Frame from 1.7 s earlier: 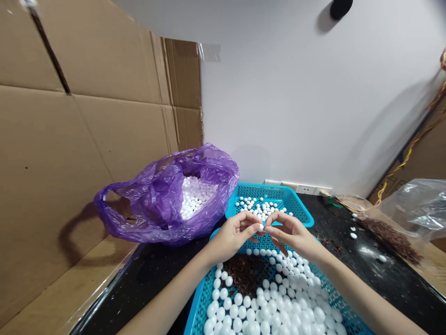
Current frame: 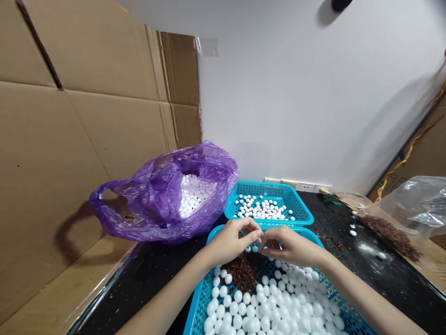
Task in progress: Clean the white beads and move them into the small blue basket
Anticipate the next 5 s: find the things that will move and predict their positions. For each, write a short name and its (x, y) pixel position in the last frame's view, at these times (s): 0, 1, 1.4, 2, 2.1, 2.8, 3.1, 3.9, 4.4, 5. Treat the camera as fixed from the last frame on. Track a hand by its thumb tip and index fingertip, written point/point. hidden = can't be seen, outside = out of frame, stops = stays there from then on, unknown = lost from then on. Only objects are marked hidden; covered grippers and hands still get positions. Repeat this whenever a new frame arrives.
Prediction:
small white bead: hidden hidden (271, 268) (271, 262) (272, 262) (271, 261) (271, 261) (268, 244) (265, 231) (264, 234)
left hand: (263, 234)/(263, 238) (251, 268)/(254, 267) (251, 267)/(253, 270) (251, 268)/(252, 273) (250, 269)/(252, 274) (259, 258)/(258, 262) (258, 267)/(260, 264) (260, 258)/(262, 259) (254, 229)/(250, 232) (254, 234)/(253, 241)
right hand: (263, 251)/(263, 254) (271, 275)/(272, 267) (270, 279)/(269, 272) (272, 274)/(263, 266) (273, 273)/(265, 266) (271, 270)/(266, 267) (270, 271)/(265, 264) (267, 256)/(262, 254) (266, 237)/(268, 228) (267, 244)/(273, 235)

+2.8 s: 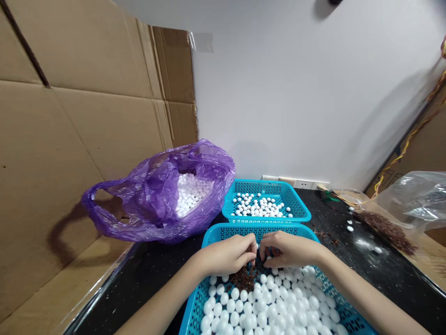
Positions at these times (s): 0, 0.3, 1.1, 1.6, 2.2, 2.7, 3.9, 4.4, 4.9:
small white bead: (268, 259) (268, 259) (265, 242) (262, 229) (261, 232) (260, 232) (260, 234) (260, 229) (259, 225)
left hand: (256, 256)/(255, 260) (256, 265)/(257, 262) (257, 256)/(259, 257) (251, 227)/(247, 231) (251, 232)/(249, 239) (250, 232)/(247, 242) (250, 237)/(250, 246) (251, 233)/(251, 239) (259, 231)/(257, 227)
right hand: (269, 268)/(263, 265) (268, 269)/(263, 262) (264, 254)/(259, 252) (263, 235)/(265, 227) (263, 242)/(270, 233) (262, 241)/(276, 234) (261, 240)/(274, 237) (262, 236)/(276, 233) (266, 230)/(261, 224)

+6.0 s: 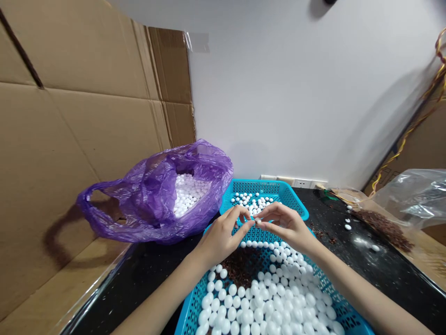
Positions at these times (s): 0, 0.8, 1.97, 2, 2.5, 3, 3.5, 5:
small white bead: hidden hidden hidden hidden hidden (259, 244) (259, 243) (267, 199)
left hand: (252, 223)/(251, 221) (251, 254)/(250, 257) (244, 256)/(249, 263) (244, 256)/(250, 263) (246, 261)/(248, 264) (242, 261)/(247, 261) (248, 259)/(248, 262) (270, 197)/(266, 200)
right hand: (263, 224)/(261, 217) (277, 196)/(282, 200) (274, 260)/(270, 253) (273, 260)/(271, 254) (268, 262)/(272, 258) (263, 248)/(258, 246) (261, 248)/(257, 245) (270, 203)/(270, 203)

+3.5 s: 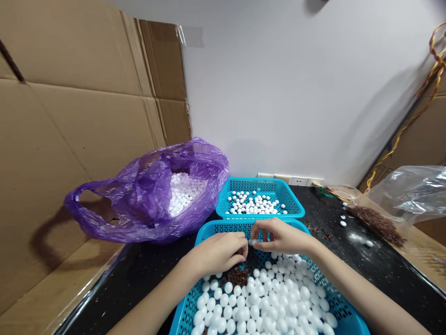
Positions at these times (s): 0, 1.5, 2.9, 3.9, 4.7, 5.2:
small white bead: (254, 242) (263, 198) stops
left hand: (244, 257)/(244, 261) (265, 195)/(261, 199) (265, 197)/(263, 199) (266, 198)/(263, 200) (267, 203)/(262, 202) (264, 198)/(262, 197)
right hand: (257, 247)/(253, 244) (265, 201)/(266, 202) (268, 200)/(265, 197) (267, 201)/(266, 199) (266, 205)/(266, 203) (266, 203)/(265, 198)

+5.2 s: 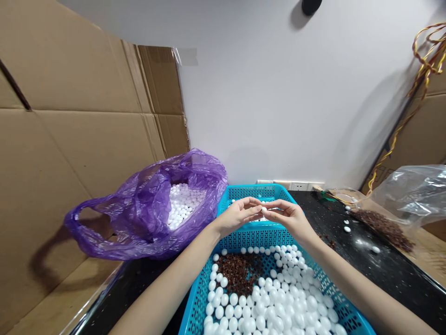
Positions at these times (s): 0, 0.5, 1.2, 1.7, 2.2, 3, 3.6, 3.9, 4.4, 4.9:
left hand: (263, 208)/(262, 207) (264, 208)/(260, 207) (265, 210)/(260, 207) (266, 218)/(262, 225) (258, 255)/(257, 260) (254, 261)/(259, 260) (259, 252)/(262, 251) (258, 255)/(260, 252) (258, 257)/(266, 259) (259, 249)/(266, 251)
right hand: (265, 213)/(264, 207) (268, 211)/(264, 206) (268, 212)/(263, 207) (266, 214)/(269, 211) (271, 243)/(265, 246) (274, 257)/(267, 253) (272, 248)/(266, 244) (271, 248)/(266, 245) (275, 256)/(265, 254) (272, 250)/(262, 246)

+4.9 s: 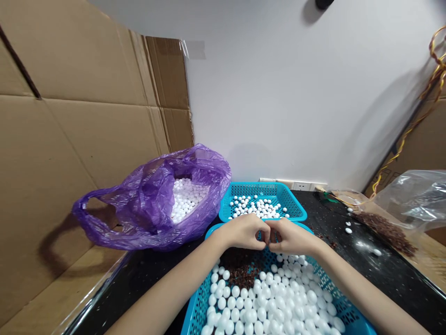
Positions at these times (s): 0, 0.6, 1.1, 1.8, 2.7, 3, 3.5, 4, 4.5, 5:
left hand: (261, 245)/(267, 248) (266, 250)/(271, 252) (268, 248)/(269, 251) (274, 234)/(275, 234) (269, 209)/(269, 209) (269, 209)/(268, 209) (268, 208)/(267, 208) (272, 227)/(270, 227) (258, 259)/(253, 257) (249, 261)/(253, 262)
right hand: (273, 247)/(263, 242) (275, 254)/(269, 254) (275, 252)/(267, 253) (271, 252)/(269, 249) (266, 218)/(262, 224) (265, 219)/(263, 225) (268, 216)/(263, 219) (261, 247)/(269, 253) (270, 256)/(268, 254) (269, 256)/(269, 255)

